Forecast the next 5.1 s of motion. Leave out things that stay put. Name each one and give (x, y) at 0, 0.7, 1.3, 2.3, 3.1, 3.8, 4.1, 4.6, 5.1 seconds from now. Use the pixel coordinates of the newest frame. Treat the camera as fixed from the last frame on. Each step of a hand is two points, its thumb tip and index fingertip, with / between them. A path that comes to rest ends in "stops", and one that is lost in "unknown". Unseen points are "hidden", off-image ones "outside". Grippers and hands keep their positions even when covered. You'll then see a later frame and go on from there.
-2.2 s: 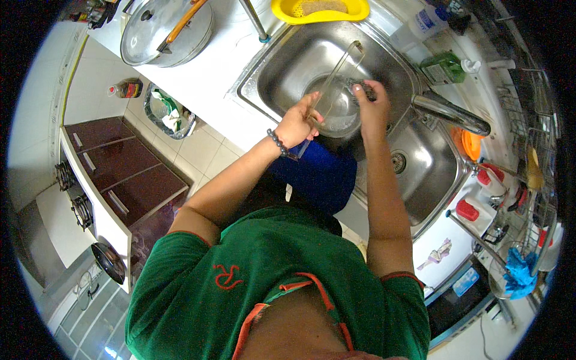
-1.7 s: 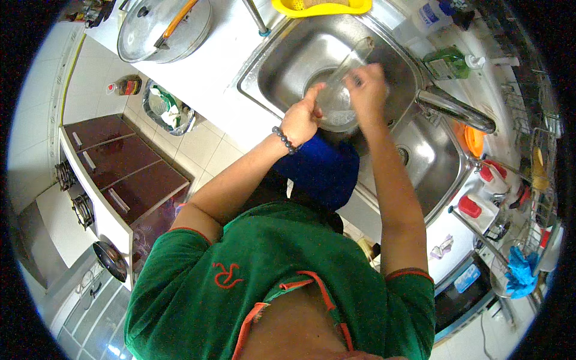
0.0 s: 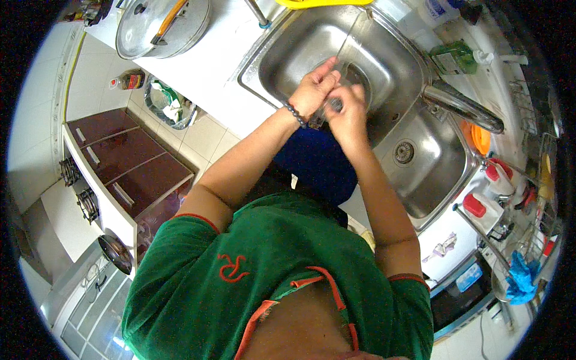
long clear plastic tray: (339, 67) (349, 69) (357, 80) (350, 80) (344, 86) (308, 76) (309, 79) (307, 78) (300, 79)
steel wool scrubber: (335, 104) (346, 104) (378, 64) (373, 74) (364, 71) (356, 98) (350, 93) (375, 61) (379, 88)
left hand: (335, 75)/(334, 63) (344, 76)/(344, 65) (348, 99)/(348, 72) (339, 91)/(340, 71) (335, 98)/(336, 83) (307, 75)/(309, 76) (299, 74)/(309, 83) (300, 80)/(303, 81) (295, 84)/(298, 78)
right hand: (328, 105)/(333, 96) (339, 105)/(344, 98) (382, 58)/(385, 55) (365, 70)/(362, 61) (359, 70)/(366, 62) (353, 98)/(361, 94) (348, 93)/(355, 89) (370, 58)/(380, 54) (356, 79)/(356, 81)

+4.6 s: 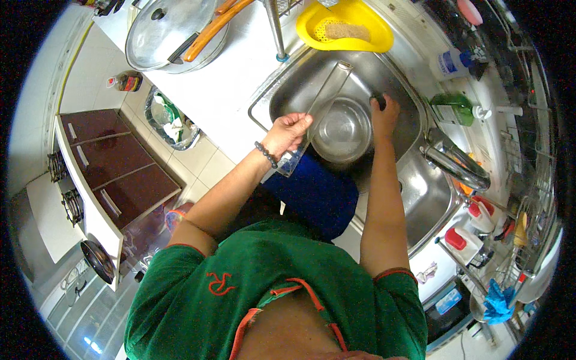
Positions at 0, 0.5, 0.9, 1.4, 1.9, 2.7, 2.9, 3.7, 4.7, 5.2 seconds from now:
long clear plastic tray: (315, 117) (308, 116) (324, 117) (323, 116) (330, 114) (337, 130) (347, 132) (365, 138) (364, 134) (365, 132)
steel wool scrubber: (378, 102) (376, 125) stops
left hand: (309, 119)/(311, 119) (302, 121)/(305, 114) (325, 114)/(331, 111) (319, 110)/(321, 115) (324, 113)/(329, 106) (325, 81)/(324, 89) (327, 83)/(330, 86) (330, 85)/(341, 89) (333, 86)/(344, 86) (326, 87)/(339, 79)
right hand: (374, 98)/(383, 95) (354, 115)/(354, 116) (337, 120)/(326, 126) (356, 126)/(355, 127) (343, 116)/(333, 118) (343, 173)/(353, 145) (355, 179)/(365, 152) (370, 187)/(383, 162) (375, 179)/(386, 159) (375, 177)/(387, 157)

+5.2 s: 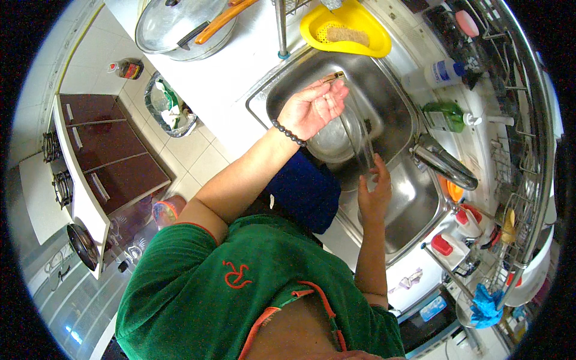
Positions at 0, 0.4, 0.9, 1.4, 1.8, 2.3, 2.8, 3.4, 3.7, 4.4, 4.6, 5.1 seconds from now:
long clear plastic tray: (357, 130) (358, 129) (360, 132) (360, 133) (359, 132) (358, 132) (361, 133) (359, 131) (353, 133) (331, 112) (314, 130) (300, 124)
left hand: (324, 85)/(337, 78) (328, 85)/(339, 77) (336, 88)/(339, 82) (336, 92)/(338, 86) (336, 91)/(338, 85) (334, 89)/(336, 81) (332, 96)/(339, 81) (338, 101)/(341, 86) (335, 93)/(338, 85) (337, 109)/(338, 109) (329, 116)/(326, 111) (315, 123)/(310, 101)
right hand: (364, 177)/(377, 157) (362, 178)/(377, 159) (371, 179)/(381, 160) (373, 181)/(382, 164) (372, 182)/(381, 163) (373, 180)/(382, 161) (373, 181)/(383, 163) (373, 178)/(378, 165) (372, 180)/(373, 166) (339, 165)/(345, 145) (363, 138)/(366, 127) (368, 124)/(377, 120)

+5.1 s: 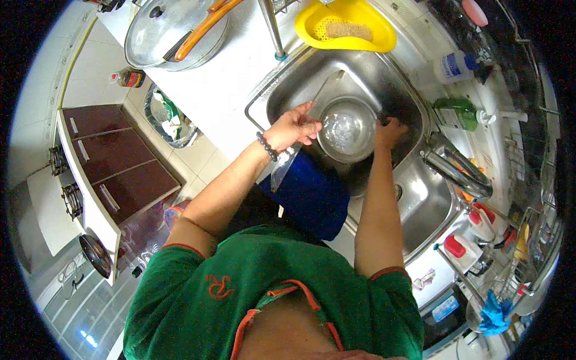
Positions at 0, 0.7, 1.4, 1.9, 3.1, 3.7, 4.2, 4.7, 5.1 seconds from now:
long clear plastic tray: (304, 129) (310, 132) (329, 145) (331, 143) (327, 153) (324, 148) (332, 138) (332, 135) (328, 118)
steel wool scrubber: (384, 121) (351, 134) (373, 131) (391, 118) (350, 128) (338, 161) (329, 180) (334, 164) (307, 195)
left hand: (319, 128)/(314, 103) (323, 134)/(318, 106) (334, 152)/(333, 120) (341, 152)/(338, 117) (340, 154)/(331, 120) (336, 154)/(336, 120) (331, 155)/(337, 141) (327, 134)/(336, 140) (320, 110)/(330, 119)
right hand: (377, 123)/(387, 118) (345, 133)/(347, 126) (361, 108)/(366, 97) (369, 103)/(377, 91) (355, 110)/(358, 96) (341, 127)/(339, 117) (337, 136)/(335, 126) (341, 135)/(339, 121) (312, 167)/(310, 155)

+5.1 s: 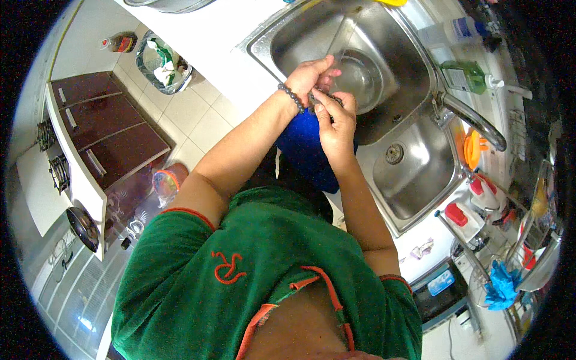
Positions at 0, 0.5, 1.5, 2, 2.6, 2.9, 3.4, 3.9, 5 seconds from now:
long clear plastic tray: (333, 63) (326, 68) (345, 64) (349, 74) (343, 74) (342, 81) (322, 69) (317, 61) (333, 69)
steel wool scrubber: (329, 102) (365, 75) (378, 56) (389, 40) (376, 53) (382, 72) (358, 85) (355, 83) (339, 79)
left hand: (326, 54)/(335, 65) (323, 65)/(327, 66) (343, 74)/(350, 71) (339, 92)/(347, 83) (333, 89)/(340, 75) (338, 93)/(347, 72) (323, 65)/(325, 57) (314, 59)/(313, 47) (335, 63)/(336, 54)
right hand: (318, 106)/(316, 93) (351, 83)/(358, 72) (351, 57)/(355, 49) (374, 41)/(377, 34) (361, 54)/(374, 46) (363, 67)/(375, 63) (358, 71)/(359, 70) (344, 85)/(349, 78) (336, 74)/(343, 63)

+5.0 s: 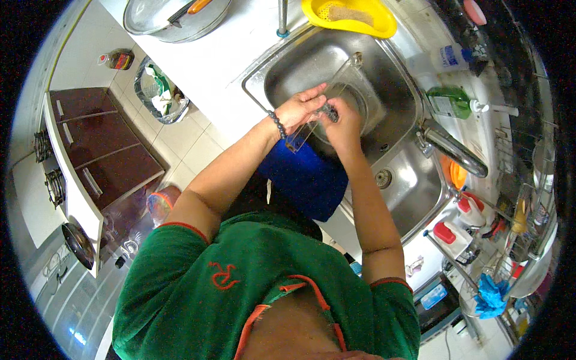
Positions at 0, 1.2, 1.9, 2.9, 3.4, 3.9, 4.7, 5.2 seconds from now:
long clear plastic tray: (324, 102) (334, 104) (310, 112) (302, 98) (319, 102) (322, 101) (299, 86) (341, 94)
steel wool scrubber: (329, 112) (336, 116) (363, 88) hidden hidden hidden hidden hidden
stainless steel bowl: (338, 113) (338, 113) (338, 113) (337, 104) (368, 110) (360, 94) (336, 108) (347, 112)
left hand: (326, 97)/(327, 87) (329, 98)/(336, 92) (310, 104)/(309, 97) (305, 101)/(305, 88) (320, 100)/(323, 97) (335, 106)/(333, 107) (309, 113)/(316, 77) (321, 121)/(341, 91)
right hand: (327, 108)/(333, 97) (326, 116)/(336, 111) (366, 91)/(369, 84) (352, 122)/(356, 124) (388, 134)/(391, 131) (387, 134)/(411, 117) (350, 122)/(351, 125) (405, 136)/(421, 133)

